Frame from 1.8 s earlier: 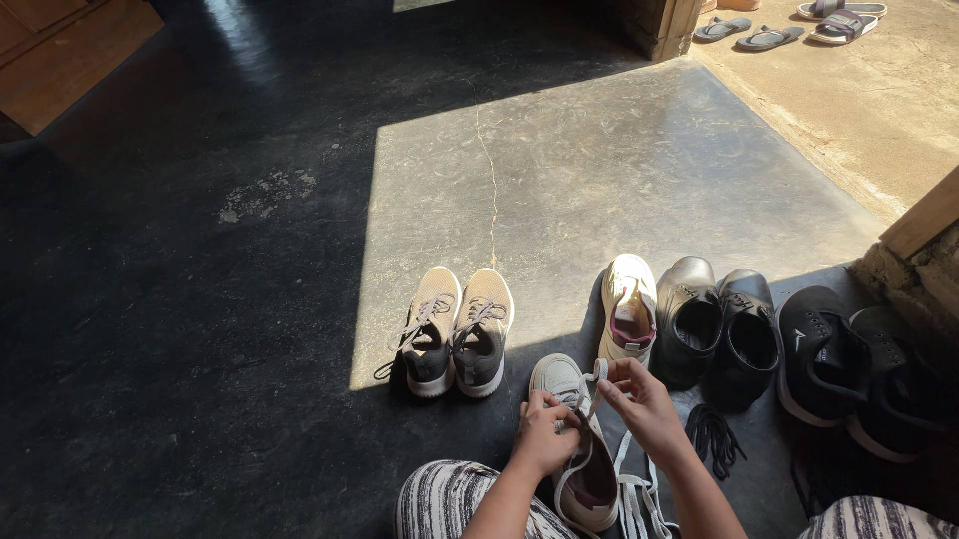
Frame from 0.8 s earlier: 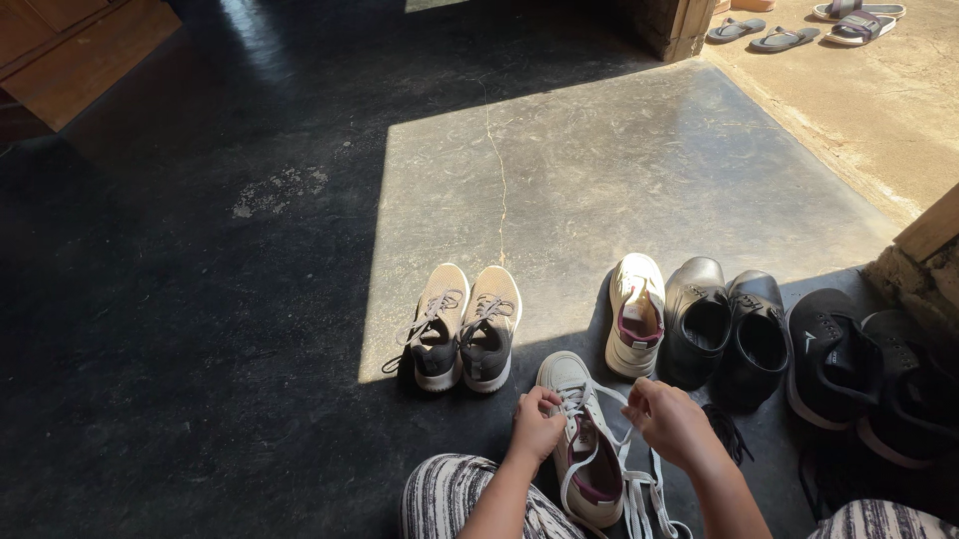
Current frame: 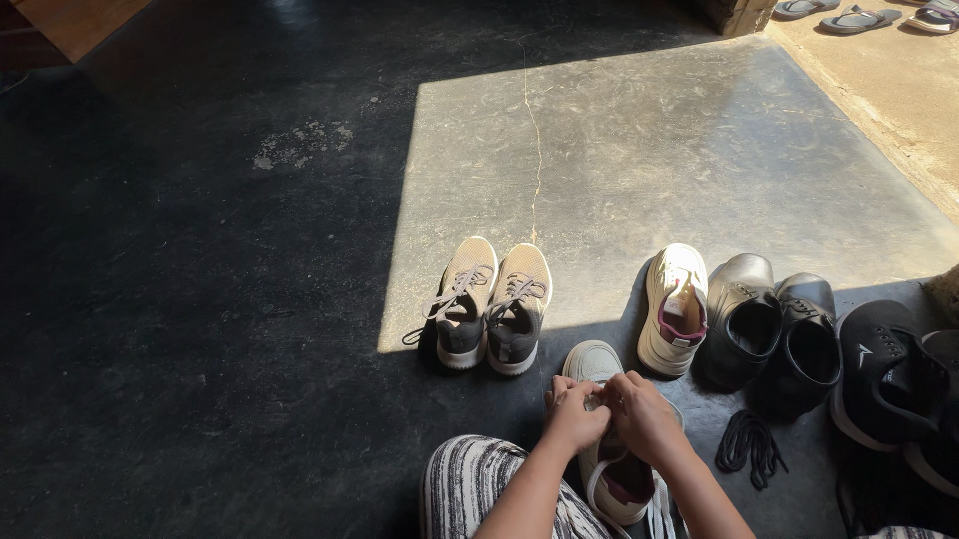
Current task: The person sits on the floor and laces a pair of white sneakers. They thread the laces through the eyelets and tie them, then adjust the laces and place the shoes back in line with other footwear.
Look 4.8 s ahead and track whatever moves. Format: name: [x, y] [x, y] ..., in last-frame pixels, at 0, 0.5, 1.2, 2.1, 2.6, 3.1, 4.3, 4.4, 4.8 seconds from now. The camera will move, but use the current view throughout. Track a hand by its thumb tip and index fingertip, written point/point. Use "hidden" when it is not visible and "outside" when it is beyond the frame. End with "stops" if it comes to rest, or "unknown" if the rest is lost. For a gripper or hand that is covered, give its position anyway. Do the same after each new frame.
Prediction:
white shoelace: [598, 395] [615, 396] [610, 395] [612, 383] [610, 387] [656, 389] [614, 405] stops
left hand: [604, 412]/[602, 395] [599, 408]/[603, 395] [598, 387]/[601, 394] [608, 400]/[609, 400] [605, 398]/[611, 408] [597, 416]/[610, 402] [610, 424]/[607, 393] stops
right hand: [607, 399]/[609, 392] [628, 397]/[632, 388] [601, 419]/[614, 407] [633, 385]/[622, 379] [602, 410]/[599, 398] [695, 355]/[680, 351] [631, 401]/[631, 389] [633, 410]/[635, 402] [642, 410]/[644, 404]

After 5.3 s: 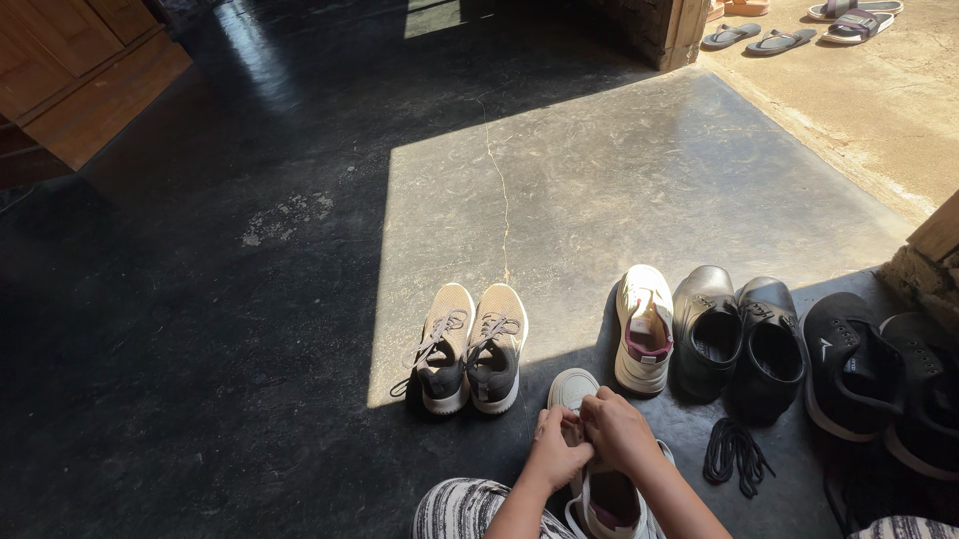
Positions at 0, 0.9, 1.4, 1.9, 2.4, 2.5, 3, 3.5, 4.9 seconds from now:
white shoelace: [578, 419] [579, 425] [578, 422] [579, 430] [578, 419] [585, 409] [582, 411] [582, 407] [543, 440]
left hand: [587, 447]/[574, 421] [570, 419]/[569, 420] [570, 442]/[572, 423] [570, 413]/[579, 420] [572, 427]/[584, 421] [575, 438]/[584, 426] [570, 411]/[584, 415] [568, 438]/[578, 419] [495, 477]/[512, 471]
right hand: [587, 422]/[587, 417] [584, 449]/[593, 441] [576, 435]/[581, 431] [610, 398]/[604, 402] [577, 425]/[580, 423] [586, 412]/[582, 417] [588, 421]/[581, 418] [583, 404]/[577, 405] [610, 419]/[610, 417]

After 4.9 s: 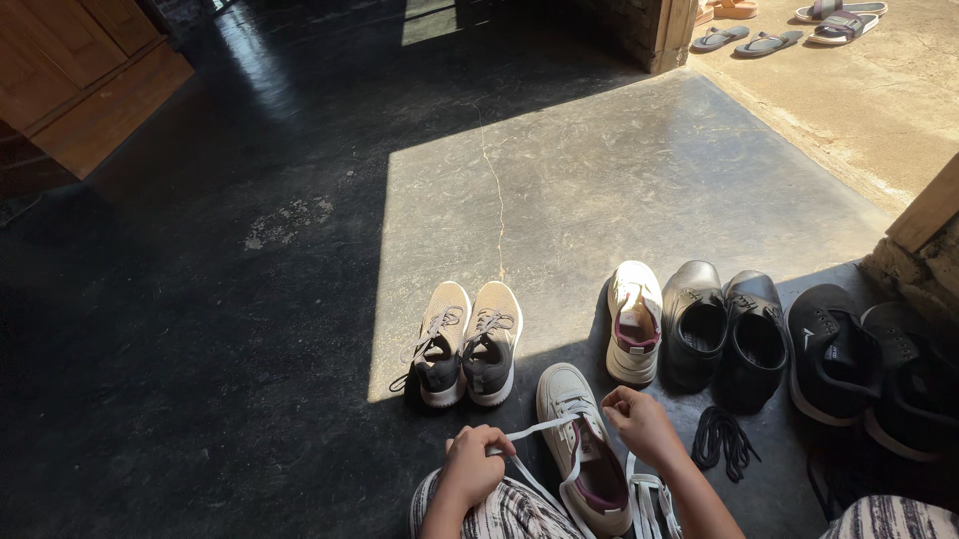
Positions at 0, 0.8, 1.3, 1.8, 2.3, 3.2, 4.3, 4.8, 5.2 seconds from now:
white shoelace: [539, 428] [580, 406] [583, 406] [586, 395] [587, 395] [606, 388] [626, 430] [593, 426] [579, 419]
left hand: [492, 464]/[509, 459] [587, 427]/[577, 401] [584, 430]/[574, 399] [581, 430]/[573, 400] [581, 428]/[571, 397] [583, 425]/[576, 396] [610, 471]/[607, 468] [572, 428]/[568, 428] [586, 434]/[560, 403]
right hand: [605, 408]/[605, 406] [581, 396]/[585, 406] [587, 392]/[590, 393] [593, 380]/[594, 386] [603, 381]/[601, 384] [596, 411]/[593, 397] [664, 458]/[661, 477] [603, 409]/[606, 397] [588, 424]/[587, 420]

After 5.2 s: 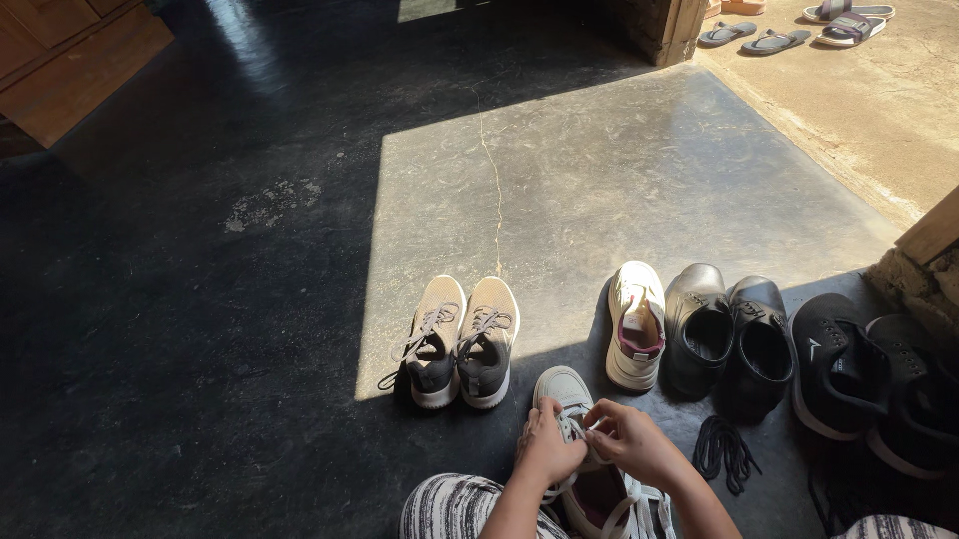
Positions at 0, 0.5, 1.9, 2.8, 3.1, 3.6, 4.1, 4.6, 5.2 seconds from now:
white shoelace: [575, 427] [566, 419] [578, 407] [564, 410] [576, 407] [570, 404] [570, 385] [563, 397] [556, 386]
left hand: [582, 442]/[555, 409] [579, 436]/[554, 403] [573, 407]/[571, 405] [556, 414]/[557, 383] [564, 416]/[558, 391] [555, 400]/[548, 381] [564, 403]/[567, 404] [558, 401]/[564, 399] [556, 402]/[562, 398]
right hand: [585, 433]/[584, 428] [574, 421]/[567, 404] [585, 411]/[579, 391] [560, 411]/[567, 409] [583, 385]/[580, 388] [563, 419]/[571, 412] [579, 375]/[572, 376] [566, 384]/[567, 391] [564, 409]/[570, 405]

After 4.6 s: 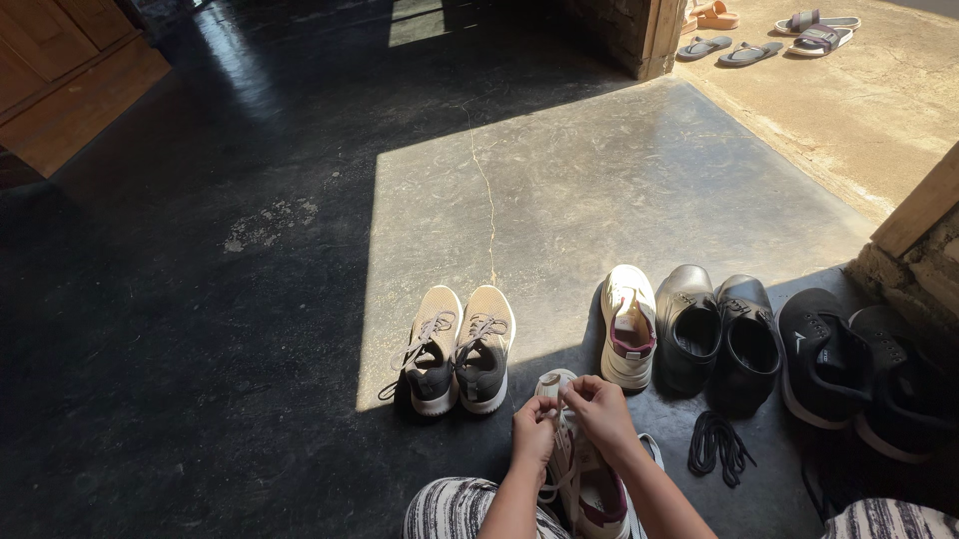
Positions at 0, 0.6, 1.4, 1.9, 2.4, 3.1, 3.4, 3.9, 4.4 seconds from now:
white shoelace: [559, 400] [552, 390] [549, 451] [566, 453] [573, 419] [574, 405] [572, 418] [574, 413] [575, 411]
left hand: [554, 405]/[560, 403] [553, 406]/[559, 401] [538, 400]/[548, 391] [605, 538]/outside [577, 441]/[564, 409] [568, 442]/[560, 409] stops
right hand: [561, 387]/[563, 394] [560, 413]/[567, 408] [603, 502]/[600, 508] [600, 414]/[603, 413] [586, 412]/[590, 410] [577, 396]/[582, 392] [581, 410]/[590, 405] stops

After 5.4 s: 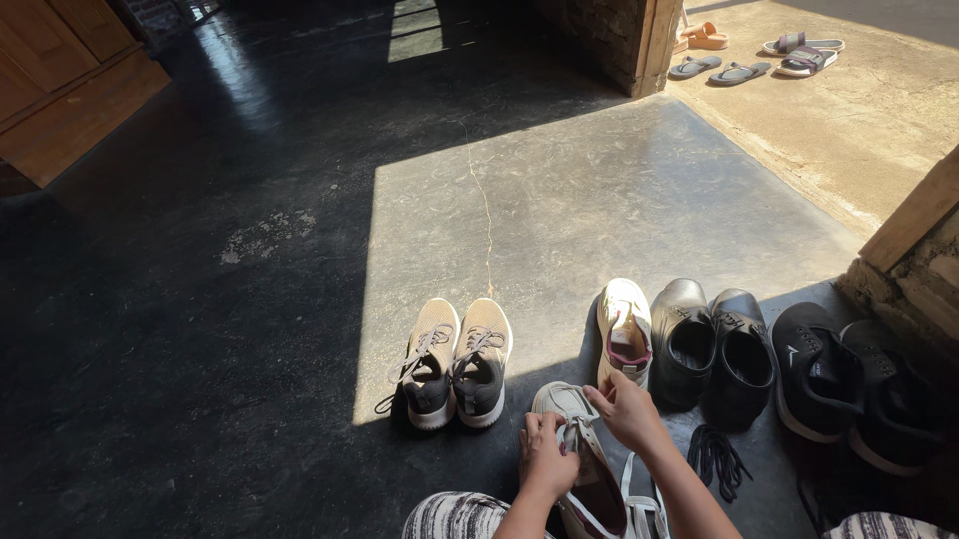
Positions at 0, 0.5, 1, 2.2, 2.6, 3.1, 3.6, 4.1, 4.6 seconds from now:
white shoelace: [580, 407] [594, 383] [591, 396] [580, 445] [574, 447] [561, 418] [565, 411] [567, 401] [581, 422]
left hand: [568, 456]/[561, 423] [569, 456]/[561, 421] [570, 454]/[563, 421] [571, 429]/[566, 423] [601, 488]/[610, 496] [565, 429]/[554, 405] [572, 427]/[562, 406] stops
right hand: [588, 389]/[606, 399] [612, 361]/[610, 369] [586, 417]/[593, 423] [660, 401]/[647, 411] [595, 419]/[596, 413] [566, 411]/[563, 405] [586, 404]/[578, 395] [576, 381]/[577, 382] [597, 423]/[588, 409]

